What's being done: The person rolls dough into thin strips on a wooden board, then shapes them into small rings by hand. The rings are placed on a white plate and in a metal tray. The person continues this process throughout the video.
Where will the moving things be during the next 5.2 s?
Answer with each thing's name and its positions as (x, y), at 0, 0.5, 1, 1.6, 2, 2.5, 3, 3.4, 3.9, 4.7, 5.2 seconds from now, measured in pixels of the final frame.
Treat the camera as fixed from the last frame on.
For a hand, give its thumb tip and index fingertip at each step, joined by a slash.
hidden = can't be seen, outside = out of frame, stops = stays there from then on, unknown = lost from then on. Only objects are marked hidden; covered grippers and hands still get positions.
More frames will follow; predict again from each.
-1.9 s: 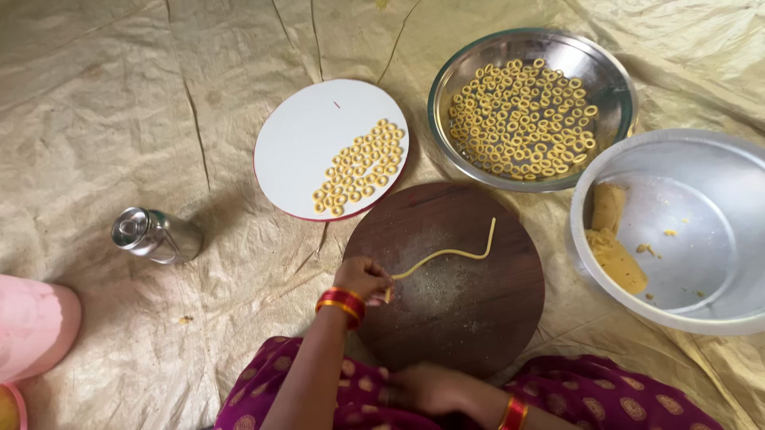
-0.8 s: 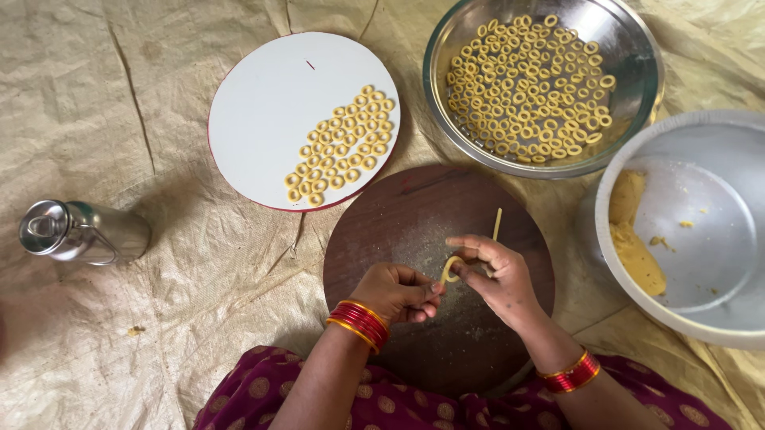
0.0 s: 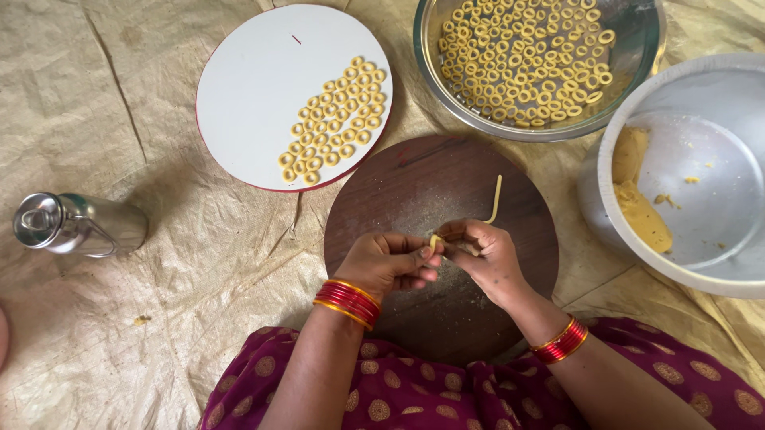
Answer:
thin yellow dough strip: (471, 239) (472, 223) (476, 239) (470, 233) (463, 237) (461, 250) (468, 231) (472, 231) (471, 230) (467, 260) (463, 260)
small yellow dough ring: hidden hidden hidden hidden hidden hidden hidden hidden (444, 232) (442, 243) (440, 248)
left hand: (429, 249)/(434, 249) (419, 232)/(427, 228) (402, 235)/(402, 239) (432, 257)/(435, 249) (433, 254)/(436, 253) (427, 243)/(433, 238) (435, 246)/(434, 228) (437, 243)/(438, 227) (425, 240)/(432, 236) (434, 256)/(435, 246) (424, 239)/(431, 246)
right hand: (445, 250)/(441, 233) (444, 251)/(442, 236) (452, 245)/(452, 228) (465, 239)/(462, 222) (469, 232)/(466, 215) (458, 241)/(455, 224) (447, 255)/(444, 239) (452, 247)/(444, 239) (451, 249)/(445, 247) (468, 235)/(459, 233) (462, 238)/(454, 235)

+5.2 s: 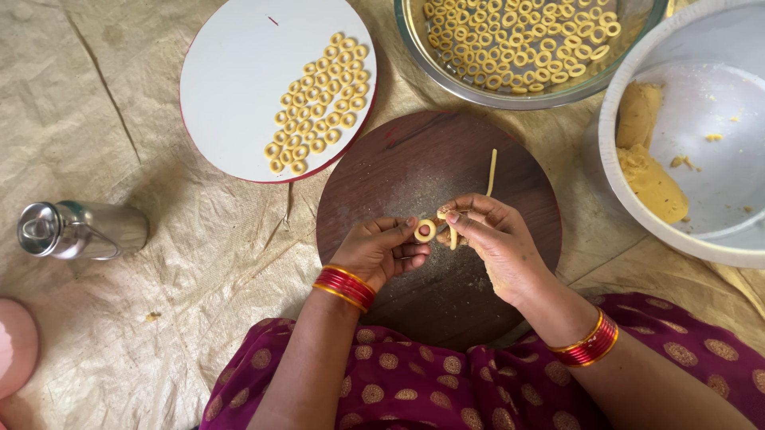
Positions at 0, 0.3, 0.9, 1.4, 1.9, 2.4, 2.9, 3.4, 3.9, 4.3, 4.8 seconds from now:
thin yellow dough strip: (454, 240) (457, 239) (447, 235) (446, 232) (443, 235) (445, 217) (450, 224) (452, 213) stops
small yellow dough ring: (424, 231) (370, 202) hidden hidden (255, 127) stops
left hand: (414, 220)/(423, 226) (359, 204)/(364, 201) (261, 128)/(263, 127) (253, 129)/(261, 118) (394, 212)/(398, 208) (397, 233)/(401, 226) (406, 230)/(410, 228) (440, 251)/(440, 248) (423, 227)/(430, 225) (410, 214)/(415, 205) (418, 220)/(418, 204)
right hand: (451, 217)/(444, 214) (470, 202)/(464, 195) (493, 190)/(486, 183) (489, 188)/(482, 182) (441, 226)/(435, 214) (424, 254)/(414, 218) (449, 224)/(441, 210) (451, 214)/(445, 198) (450, 213)/(445, 198) (435, 230)/(432, 215) (435, 224)/(430, 215)

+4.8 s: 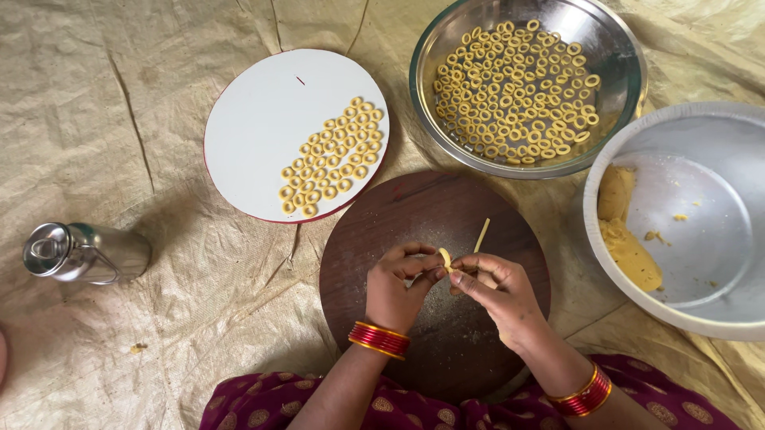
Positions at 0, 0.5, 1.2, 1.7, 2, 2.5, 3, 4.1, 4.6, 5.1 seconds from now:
thin yellow dough strip: (471, 265) (471, 279) (478, 281) (481, 281) (469, 288) (460, 276) (457, 265) (465, 253) (469, 265) (459, 276)
small yellow dough ring: hidden (436, 257) (395, 261) (359, 263) (355, 267) stops
left hand: (441, 273)/(441, 258) (430, 267)/(431, 260) (399, 274)/(390, 269) (352, 260)/(358, 260) (447, 294)/(451, 264) (440, 278)/(437, 274) (411, 255)/(411, 254) (441, 292)/(446, 292) (433, 275)/(441, 272) (435, 266)/(438, 257)
right hand: (456, 278)/(449, 269) (463, 271)/(457, 270) (472, 258)/(469, 261) (469, 264)/(465, 262) (461, 263)/(449, 274) (463, 259)/(444, 263) (458, 276)/(453, 263) (464, 263)/(458, 248) (460, 268)/(456, 252) (451, 284)/(446, 267)

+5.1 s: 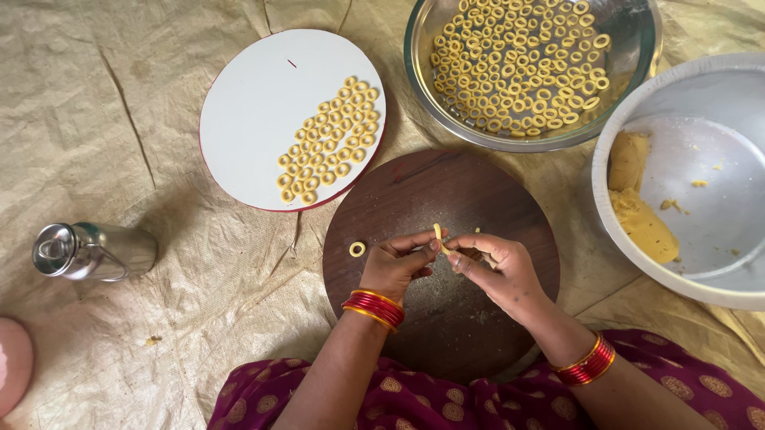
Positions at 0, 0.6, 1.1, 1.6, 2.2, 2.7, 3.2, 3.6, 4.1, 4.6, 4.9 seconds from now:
thin yellow dough strip: (461, 254) (468, 264) (478, 257) (486, 254) (479, 260) (484, 258) (483, 259) (470, 259) (445, 255) (466, 241) (467, 239)
small yellow dough ring: hidden (447, 237) (431, 233) (438, 244) (427, 245) (339, 243) stops
left hand: (437, 245)/(440, 236) (444, 251)/(444, 236) (429, 246)/(431, 235) (437, 257)/(435, 248) (415, 251)/(417, 246) (339, 248)/(338, 244) (334, 251)/(337, 247) (452, 259)/(446, 228) (432, 246)/(432, 241) (441, 270)/(444, 268) (444, 272)/(446, 271)
right hand: (454, 262)/(448, 246) (463, 248)/(452, 248) (483, 233)/(475, 237) (485, 230)/(474, 233) (478, 234)/(467, 239) (484, 232)/(474, 236) (481, 232)/(471, 236) (473, 235)/(456, 244) (448, 270)/(439, 262) (463, 251)/(454, 238) (462, 249)/(453, 233)

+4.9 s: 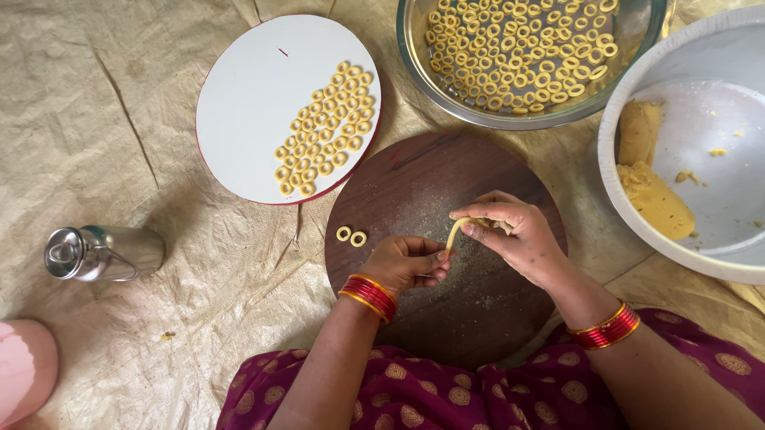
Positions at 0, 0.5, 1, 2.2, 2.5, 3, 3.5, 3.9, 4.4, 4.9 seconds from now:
thin yellow dough strip: (469, 221) (466, 220) (457, 243) (468, 247) (485, 236) (484, 232) (473, 235) (477, 237) stops
small yellow dough ring: hidden hidden hidden (450, 219) (441, 216) (439, 228) (446, 237) (408, 220) (341, 247) (344, 247)
left hand: (445, 255)/(449, 254) (442, 251)/(449, 253) (428, 233)/(434, 223) (442, 231)/(443, 223) (436, 229)/(433, 217) (442, 241)/(432, 230) (432, 229)/(439, 241) (399, 224)/(400, 229) (338, 245)/(333, 250) (335, 232)/(322, 242)
right hand: (463, 231)/(454, 215) (465, 229)/(461, 211) (452, 251)/(446, 231) (463, 232)/(455, 232) (478, 217)/(473, 220) (479, 214)/(474, 216) (475, 221)/(466, 221) stops

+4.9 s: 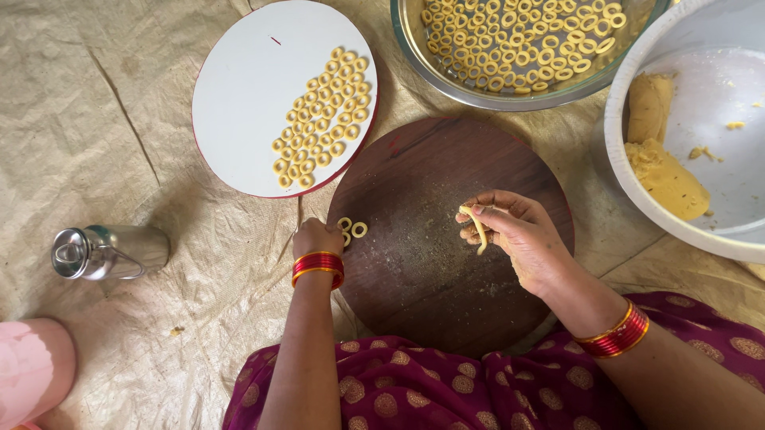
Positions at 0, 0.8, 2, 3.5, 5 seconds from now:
thin yellow dough strip: (480, 228) (441, 229) (453, 217) (479, 233) (484, 231)
small yellow dough ring: hidden hidden hidden (434, 208) (395, 207)
left hand: (336, 224)/(324, 234) (433, 232)/(425, 225) (431, 231)/(443, 228) (429, 217)/(428, 209) (386, 211)/(387, 206)
right hand: (476, 206)/(468, 210) (452, 238)/(442, 233) (461, 223)/(454, 213) (467, 213)/(464, 219) (479, 208)/(472, 213)

